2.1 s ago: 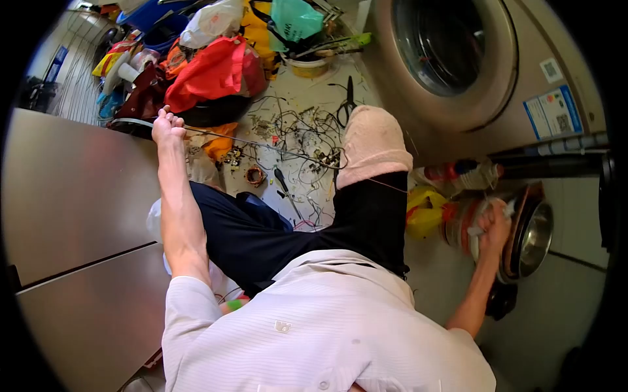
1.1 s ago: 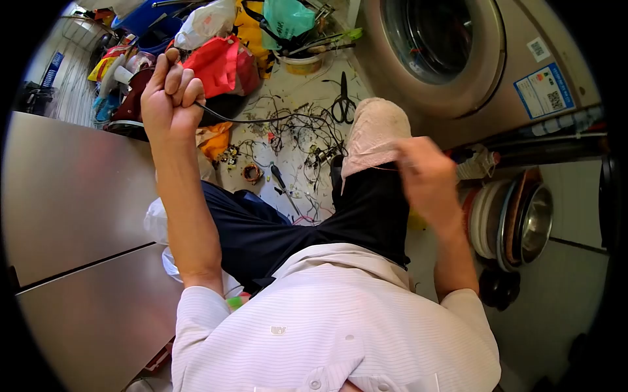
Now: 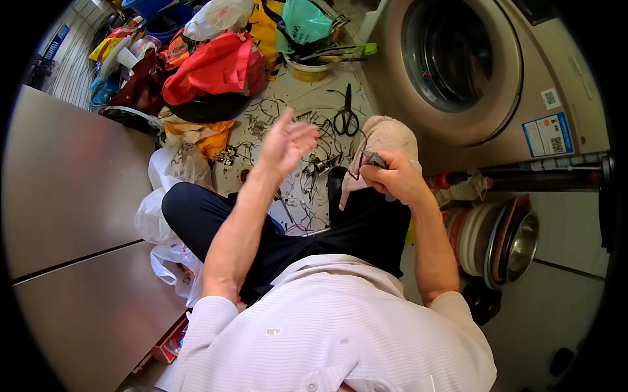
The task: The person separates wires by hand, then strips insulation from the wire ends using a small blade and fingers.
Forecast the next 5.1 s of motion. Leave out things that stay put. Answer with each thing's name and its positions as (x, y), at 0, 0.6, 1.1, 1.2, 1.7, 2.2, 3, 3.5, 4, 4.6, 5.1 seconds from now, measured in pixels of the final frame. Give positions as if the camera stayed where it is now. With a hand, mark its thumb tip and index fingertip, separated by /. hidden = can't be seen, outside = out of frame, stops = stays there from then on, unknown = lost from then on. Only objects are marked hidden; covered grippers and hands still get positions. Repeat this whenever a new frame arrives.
thin black wire: (357, 157) (342, 150) (293, 150) (307, 164) (324, 189) (326, 156) (279, 138) (266, 141) (266, 123) (256, 116) (228, 128)
small gray metal blade: (379, 167) (373, 160) (370, 158) (367, 156) (380, 163) (371, 165) (436, 236) (468, 240) (424, 229) (336, 154) (296, 184)
thin copper wire strand: hidden hidden hidden hidden hidden hidden (398, 205) (397, 195) (384, 190) hidden hidden
left hand: (287, 109)/(310, 122) (334, 140)/(340, 141) (336, 126)/(330, 128) (340, 118)/(330, 120) (327, 137)/(332, 137) (313, 106)/(325, 114) (199, 78)/(206, 82) (160, 91)/(167, 92) (173, 49)/(181, 50) (187, 28)/(197, 32) (137, 47)/(140, 49)
right hand: (363, 172)/(364, 177) (359, 168)/(358, 165) (355, 162)/(353, 163) (353, 159)/(352, 161) (379, 138)/(363, 142) (375, 132)/(370, 145) (452, 206)/(447, 222) (485, 219)/(482, 226) (427, 209)/(420, 210) (329, 157)/(319, 147) (291, 193)/(294, 199)

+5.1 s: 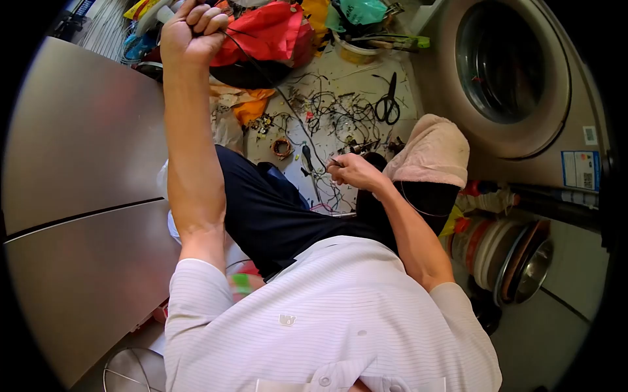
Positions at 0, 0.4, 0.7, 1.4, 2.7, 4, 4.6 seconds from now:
thin black wire: (280, 93) (325, 155) (334, 146) (352, 137) (396, 109) (364, 110) (345, 107)
small gray metal blade: (337, 163) (354, 145) (355, 150) (375, 144) (421, 138) (407, 135) (396, 129)
left hand: outside (250, 61)/(264, 70) (352, 123)/(359, 142) (340, 115)/(349, 126) (197, 126)/(203, 111) (333, 87)/(344, 85) (328, 79)/(336, 76)
right hand: (330, 171)/(332, 177) (338, 149)/(332, 152) (338, 154)/(335, 153) (363, 140)/(364, 139) (406, 118)/(405, 121) (401, 111)/(390, 118) (375, 125)/(362, 132)

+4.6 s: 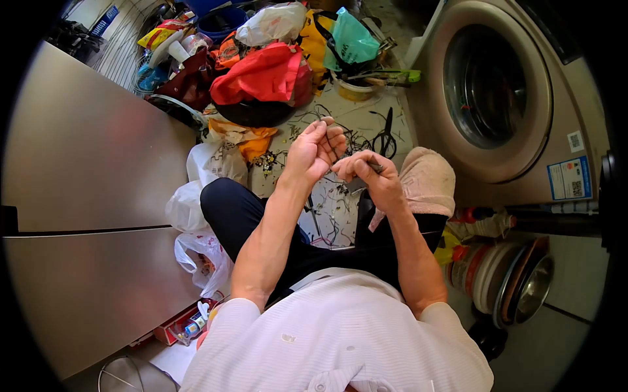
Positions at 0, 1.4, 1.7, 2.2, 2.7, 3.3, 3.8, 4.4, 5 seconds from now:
thin black wire: (332, 149) (341, 154) (344, 153) (379, 132) (381, 116) (363, 79) (336, 110) (284, 103) (291, 107)
small gray metal blade: (375, 168) (361, 172) (368, 173) (406, 177) (421, 154) (403, 131) (377, 149) hidden hidden
left hand: (319, 122)/(326, 119) (324, 126)/(340, 131) (346, 163)/(349, 166) (264, 132)/(258, 147) (117, 166)/(118, 174) (349, 210)/(343, 206) (324, 85)/(332, 92) (276, 91)/(283, 96) (272, 93)/(284, 92)
right hand: (355, 165)/(345, 172) (345, 170)/(342, 173) (349, 172)/(346, 178) (401, 149)/(395, 154) (414, 126)/(411, 131) (393, 102)/(384, 103) (363, 120)/(353, 122) (365, 166)/(367, 167) (296, 112)/(295, 111)

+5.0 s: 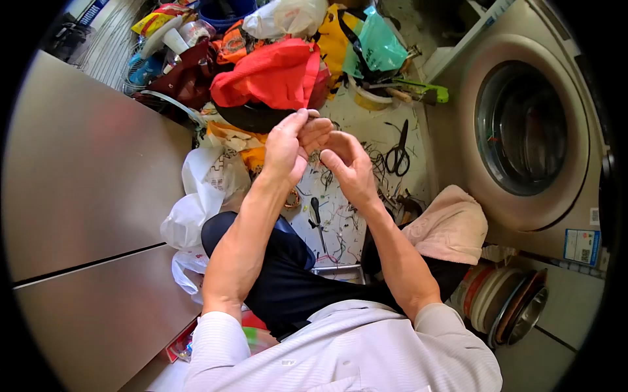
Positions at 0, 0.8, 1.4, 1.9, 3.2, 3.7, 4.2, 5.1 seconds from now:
thin black wire: (322, 132) (309, 145) (314, 172) (337, 193) (304, 162) (347, 191) (353, 189) (356, 234)
left hand: (299, 112)/(314, 112) (306, 114)/(313, 114) (268, 96)/(274, 98) (224, 100)/(231, 102) (250, 80)/(260, 83) (337, 151)/(328, 177) (336, 162)/(345, 171) (223, 119)/(234, 124)
right hand: (332, 144)/(329, 139) (344, 119)/(310, 133) (417, 229)/(400, 249) (535, 317)/(530, 316) (363, 229)/(372, 221) (365, 196)/(360, 202) (376, 199)/(367, 205) (498, 295)/(498, 294)

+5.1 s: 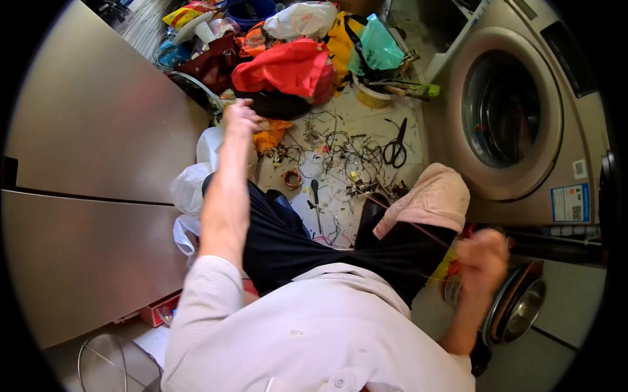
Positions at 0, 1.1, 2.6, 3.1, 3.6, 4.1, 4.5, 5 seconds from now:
thin black wire: (339, 178) (292, 145) (297, 131) (282, 126) (342, 135) (353, 139) (347, 135) (354, 136)
left hand: (241, 94)/(249, 99) (256, 77)/(267, 80) (268, 72)/(281, 76) (237, 75)/(245, 76) (307, 96)/(306, 87) (351, 147)/(354, 141) (349, 139)/(349, 133) (347, 144)/(347, 143)
right hand: (480, 243)/(480, 243) (335, 219)/(338, 216) (311, 159)/(303, 147) (355, 131)/(346, 132) (378, 118)/(353, 122) (362, 123)/(347, 128) (357, 123)/(339, 121) (367, 136)/(362, 129)

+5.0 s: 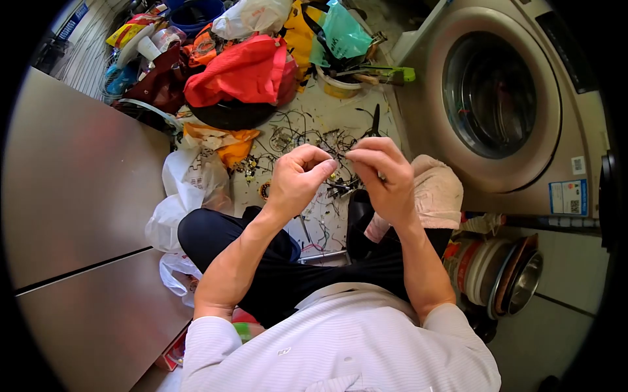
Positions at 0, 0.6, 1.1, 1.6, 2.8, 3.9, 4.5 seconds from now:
thin black wire: (342, 159) (342, 170) (335, 181) (337, 170) (336, 169) (334, 180) (334, 183)
left hand: (333, 167)/(332, 165) (336, 175)/(336, 172) (326, 179)/(326, 178) (329, 171)/(333, 164) (315, 162)/(320, 163) (328, 181)/(326, 179) (312, 168)/(312, 171)
right hand: (360, 160)/(354, 154) (352, 168)/(353, 165) (343, 192)/(344, 188) (343, 174)/(339, 177) (355, 178)/(352, 181) (337, 183)/(338, 183) (347, 192)/(345, 195)

